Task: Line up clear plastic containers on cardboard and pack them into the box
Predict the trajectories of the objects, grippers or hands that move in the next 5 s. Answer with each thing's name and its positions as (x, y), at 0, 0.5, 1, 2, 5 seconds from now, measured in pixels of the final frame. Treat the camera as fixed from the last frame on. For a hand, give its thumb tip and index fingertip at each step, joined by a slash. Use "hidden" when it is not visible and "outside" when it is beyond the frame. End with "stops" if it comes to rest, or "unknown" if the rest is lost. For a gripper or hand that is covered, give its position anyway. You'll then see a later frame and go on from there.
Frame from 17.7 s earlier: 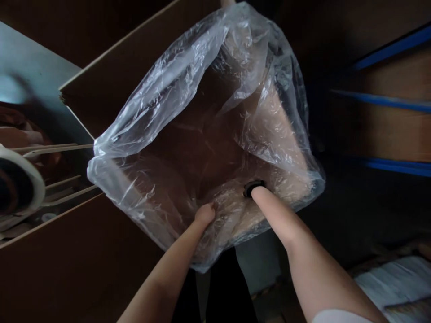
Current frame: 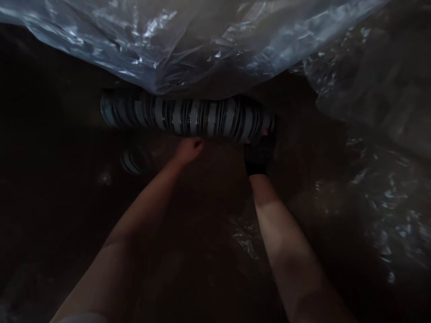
long row of clear plastic containers: (189, 117) (164, 117) (152, 117) (138, 118) (166, 114)
row of clear plastic containers: (133, 161) (133, 161) (128, 161) (125, 153) hidden
left hand: (202, 145)/(204, 144) (199, 158)/(198, 157) (151, 151)/(148, 139) (137, 157)/(117, 144) (204, 149)/(211, 140)
right hand: (245, 141)/(252, 134) (223, 142)/(222, 141) unknown

